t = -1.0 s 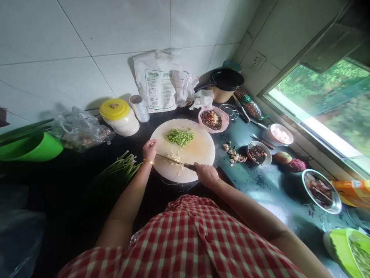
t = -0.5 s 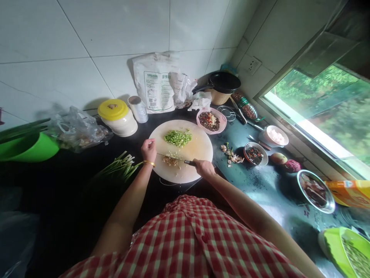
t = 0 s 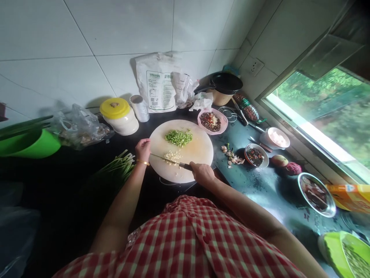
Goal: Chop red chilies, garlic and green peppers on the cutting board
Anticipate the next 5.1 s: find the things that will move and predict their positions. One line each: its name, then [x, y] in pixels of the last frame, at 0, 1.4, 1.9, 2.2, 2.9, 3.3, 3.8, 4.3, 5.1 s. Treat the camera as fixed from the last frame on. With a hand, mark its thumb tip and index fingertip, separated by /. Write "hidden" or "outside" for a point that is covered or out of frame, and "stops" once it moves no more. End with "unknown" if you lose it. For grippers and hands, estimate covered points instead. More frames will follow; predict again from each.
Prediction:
cleaver with black handle: [172, 161] [176, 153] [178, 157] [179, 171] [175, 155] [180, 145] [182, 167] [179, 148] [195, 137]
pile of minced garlic: [172, 158] [172, 158] [172, 158] [173, 157] [176, 148] [178, 147] [179, 148] [178, 150] [176, 144]
left hand: [151, 143]/[151, 142] [154, 139]/[154, 137] [155, 139]/[156, 138] [163, 156]/[162, 154] [157, 135]/[157, 135] [155, 138]/[154, 136] [146, 168]/[147, 165] [161, 166]/[160, 165] [183, 149]/[181, 139]
right hand: [194, 171]/[192, 169] [198, 158]/[195, 158] [200, 164]/[196, 162] [207, 175]/[204, 175] [198, 168]/[197, 166] [195, 166]/[195, 164] [211, 172]/[208, 170] [203, 161]/[201, 158] [195, 165]/[198, 163]

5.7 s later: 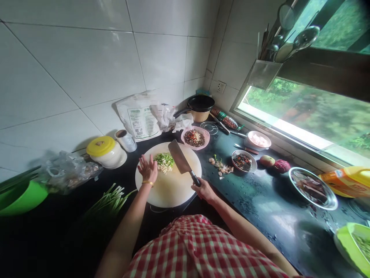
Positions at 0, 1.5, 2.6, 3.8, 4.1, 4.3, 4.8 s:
cleaver with black handle: [182, 161] [248, 193] [238, 197] hidden hidden hidden hidden
garlic peels and pepper stems: [221, 167] [221, 167] [236, 179] hidden hidden hidden hidden
left hand: [155, 161]/[150, 155] [219, 161]/[218, 157] [242, 183]/[239, 175] unknown
right hand: [193, 186]/[194, 185] [252, 222]/[251, 220] [233, 210]/[233, 213] unknown

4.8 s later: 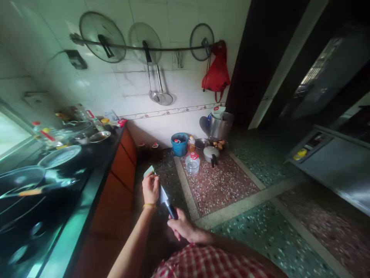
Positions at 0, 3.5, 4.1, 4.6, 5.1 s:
right hand: [170, 222]/[171, 217] outside unknown

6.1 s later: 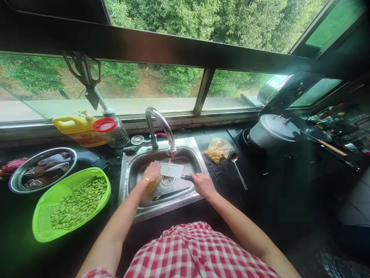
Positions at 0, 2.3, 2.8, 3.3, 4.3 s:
cleaver with black handle: [175, 171] outside hidden hidden hidden
right hand: [195, 180]/[192, 178] outside outside unknown

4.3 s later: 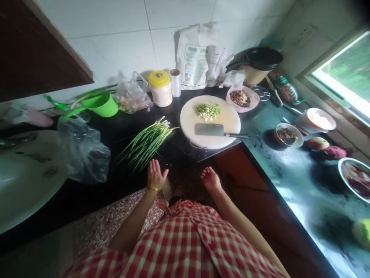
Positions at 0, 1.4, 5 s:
left hand: [169, 170]/[160, 160] [229, 174]/[234, 166] outside
right hand: [208, 167]/[207, 170] [251, 275]/[248, 273] outside

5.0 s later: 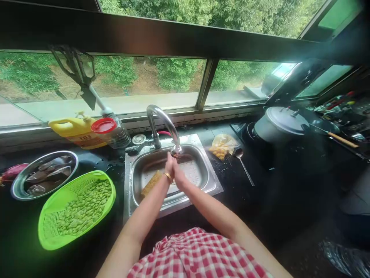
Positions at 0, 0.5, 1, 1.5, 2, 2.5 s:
right hand: [175, 159]/[173, 156] [175, 156]/[171, 157] [177, 165]/[176, 162] [182, 198]/[181, 190] outside outside

